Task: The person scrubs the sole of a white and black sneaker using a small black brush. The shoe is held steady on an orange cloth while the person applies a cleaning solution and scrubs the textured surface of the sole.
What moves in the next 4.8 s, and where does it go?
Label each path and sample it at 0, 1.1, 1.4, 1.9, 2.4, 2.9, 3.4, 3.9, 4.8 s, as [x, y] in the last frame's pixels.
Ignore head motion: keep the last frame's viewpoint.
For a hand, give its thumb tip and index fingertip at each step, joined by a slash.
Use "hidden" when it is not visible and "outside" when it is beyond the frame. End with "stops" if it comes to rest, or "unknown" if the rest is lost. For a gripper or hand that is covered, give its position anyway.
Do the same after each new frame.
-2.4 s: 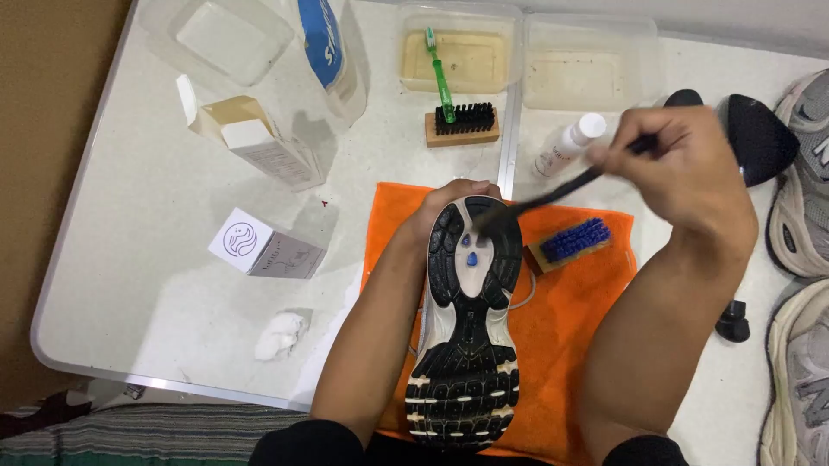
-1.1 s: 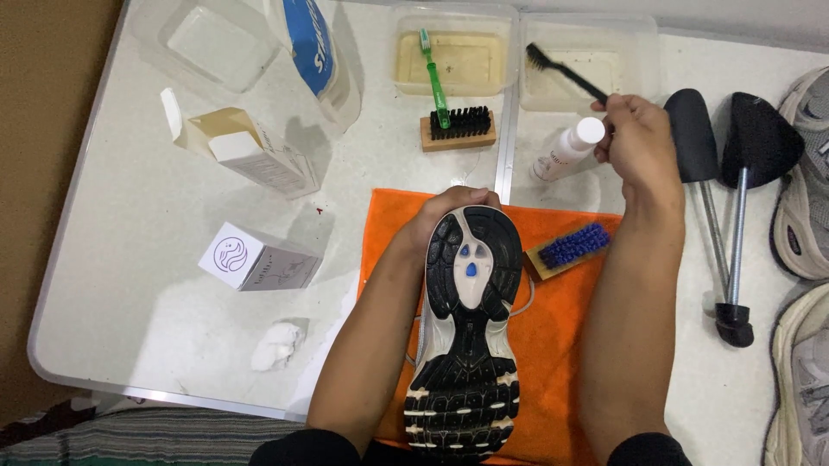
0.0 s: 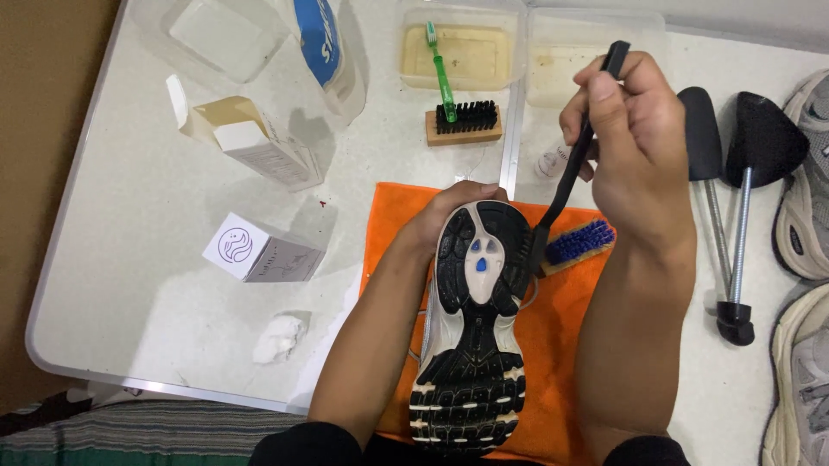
long-handled black brush: [579, 155] [575, 156] [558, 176] [555, 168] [521, 216] [563, 139] [580, 137] [576, 137] [485, 140]
left hand: [498, 186]/[483, 217] [496, 186]/[484, 215] [497, 186]/[478, 212] [499, 188]/[489, 216] [492, 191]/[503, 211] [497, 187]/[484, 213] [495, 187]/[483, 211] [492, 188]/[479, 207] [492, 189]/[486, 199]
right hand: [600, 75]/[581, 83] [604, 57]/[608, 55] [558, 101]/[561, 90] [559, 98]/[575, 95] [505, 157]/[512, 149] [606, 49]/[600, 53] [624, 51]/[623, 58] [596, 106]/[595, 80] [465, 113]/[457, 138]

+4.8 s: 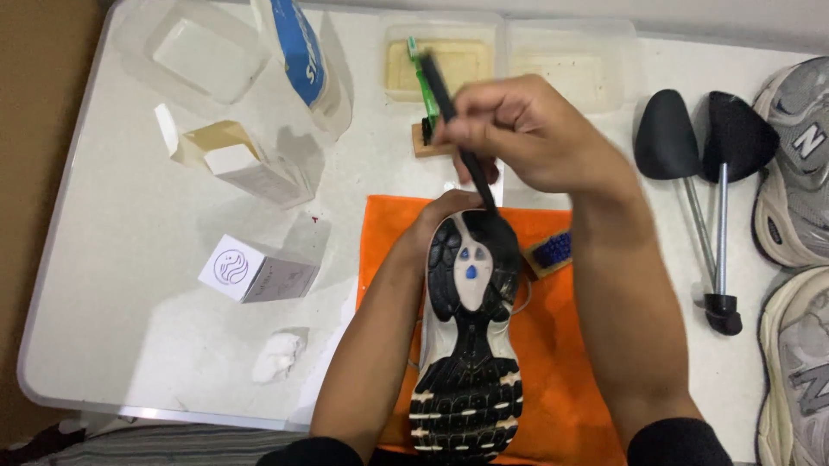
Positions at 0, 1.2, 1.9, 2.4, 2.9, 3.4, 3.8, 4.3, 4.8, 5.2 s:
long-handled black brush: [469, 155] [457, 144] [457, 147] [480, 202] [492, 159] [496, 129] [501, 112] [483, 143] [481, 129] [469, 166]
left hand: [480, 199]/[475, 209] [485, 210]/[477, 225] [486, 211]/[497, 224] [499, 197]/[514, 210] [481, 205]/[490, 227] [481, 209]/[480, 227] [483, 217]/[477, 234] [483, 205]/[467, 219] [483, 208]/[477, 230] [489, 203]/[490, 217]
right hand: [448, 131]/[442, 154] [428, 107]/[429, 126] [425, 116]/[433, 138] [450, 180]/[456, 197] [468, 123]/[476, 136] [490, 91]/[487, 100] [489, 113]/[484, 100] [470, 143]/[468, 124] [468, 123]/[473, 108] [458, 176]/[449, 156]

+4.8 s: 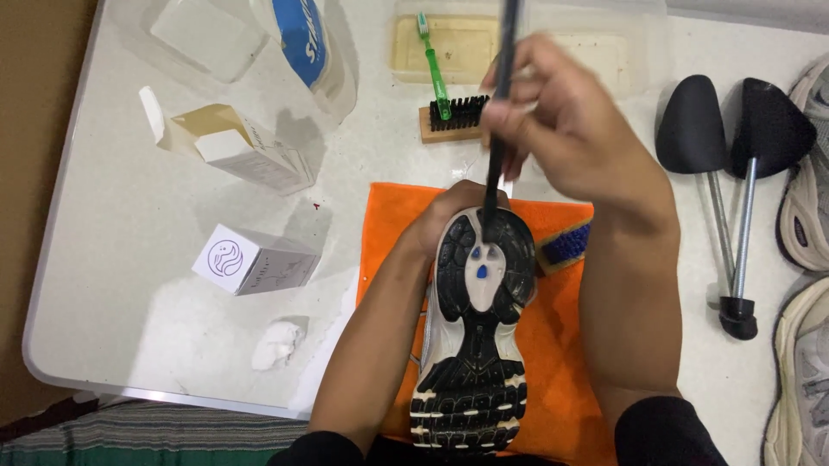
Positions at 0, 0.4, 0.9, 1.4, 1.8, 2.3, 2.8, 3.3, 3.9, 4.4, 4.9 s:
long-handled black brush: [500, 116] [486, 158] [501, 155] [497, 137] [517, 137] [482, 159] [489, 126] [492, 117] [525, 105] [588, 201] [581, 270]
left hand: [496, 199]/[488, 223] [502, 195]/[503, 210] [504, 195]/[497, 218] [495, 196]/[479, 213] [495, 201]/[487, 219] [495, 188]/[518, 189] [497, 196]/[478, 212] [502, 198]/[482, 220] [485, 202]/[500, 218] [477, 182]/[493, 201] [482, 182]/[498, 209]
right hand: [486, 110]/[493, 92] [473, 168]/[463, 146] [487, 165]/[492, 150] [486, 150]/[469, 122] [505, 131]/[496, 117] [470, 164]/[441, 142] [479, 120]/[462, 108] [479, 116]/[477, 101] [499, 112]/[519, 97] [576, 170]/[615, 190] [586, 245]/[605, 270]

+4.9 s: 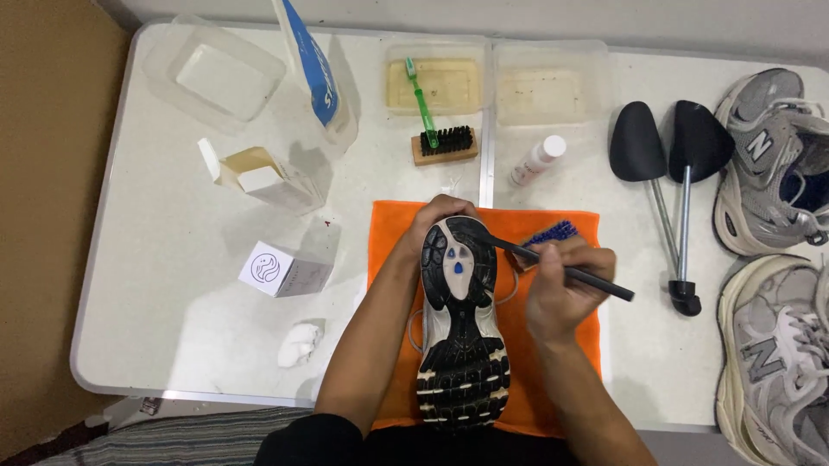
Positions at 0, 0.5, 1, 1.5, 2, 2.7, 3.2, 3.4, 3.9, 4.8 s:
long-handled black brush: [547, 263] [552, 247] [551, 244] [561, 252] [563, 277] [551, 252] [542, 225] [552, 240] [545, 219] [561, 215]
left hand: [466, 197]/[482, 219] [473, 203]/[483, 223] [476, 204]/[487, 224] [470, 198]/[483, 218] [471, 202]/[482, 223] [477, 206]/[484, 229] [465, 196]/[481, 219] [462, 202]/[474, 218] [481, 211]/[483, 237] [466, 208]/[473, 226]
right hand: [549, 243]/[565, 261] [566, 230]/[586, 247] [552, 222]/[570, 242] [566, 236]/[587, 253] [572, 259]/[588, 279] [561, 237]/[579, 259] [553, 209]/[570, 229] [570, 223]/[590, 241] [550, 200]/[571, 212] [574, 194]/[595, 205]

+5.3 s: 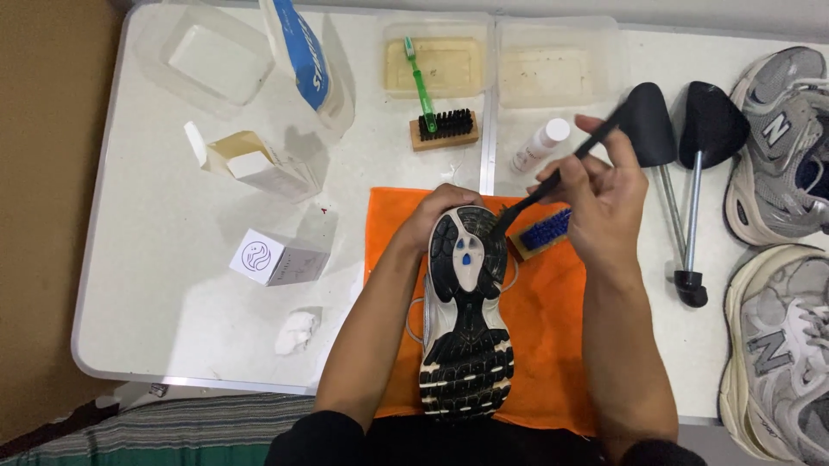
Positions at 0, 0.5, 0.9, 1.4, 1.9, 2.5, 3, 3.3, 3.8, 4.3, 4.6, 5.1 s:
long-handled black brush: [563, 171] [521, 183] [514, 212] [529, 205] [547, 204] [558, 212] [533, 204] [522, 183] [522, 152] [528, 160] [541, 199] [541, 258]
right hand: [565, 155]/[578, 122] [507, 185]/[513, 163] [500, 214]/[509, 197] [522, 197]/[537, 180] [538, 198]/[555, 182] [563, 193]/[580, 179] [522, 199]/[534, 182] [507, 178]/[522, 159] [511, 141]/[526, 130] [516, 144]/[531, 143] [514, 183]/[543, 190] [537, 259]/[568, 258]

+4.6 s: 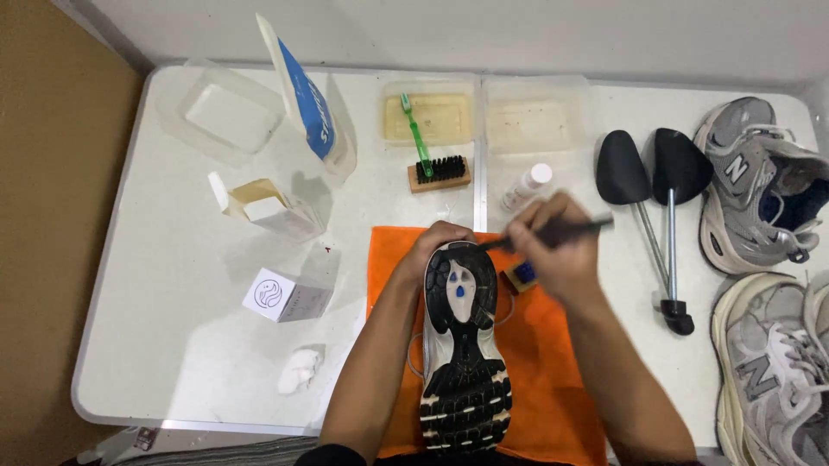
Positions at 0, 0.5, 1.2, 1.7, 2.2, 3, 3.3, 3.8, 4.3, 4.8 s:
long-handled black brush: [531, 238] [535, 293] [535, 318] [532, 299] [524, 283] [540, 278] [539, 282] [602, 253] [530, 231] [511, 247]
left hand: [465, 235]/[471, 255] [465, 237]/[475, 259] [467, 235]/[477, 255] [468, 234]/[479, 252] [469, 238]/[478, 261] [470, 231]/[477, 258] [464, 234]/[476, 256] [455, 233]/[478, 249] stops
right hand: [506, 224]/[533, 230] [531, 294]/[560, 293] [537, 329]/[547, 328] [561, 311]/[547, 306] [538, 297]/[527, 276] [549, 287]/[543, 281] [536, 281]/[527, 273] [643, 238]/[642, 229] [541, 205]/[543, 195] [509, 223]/[508, 212]

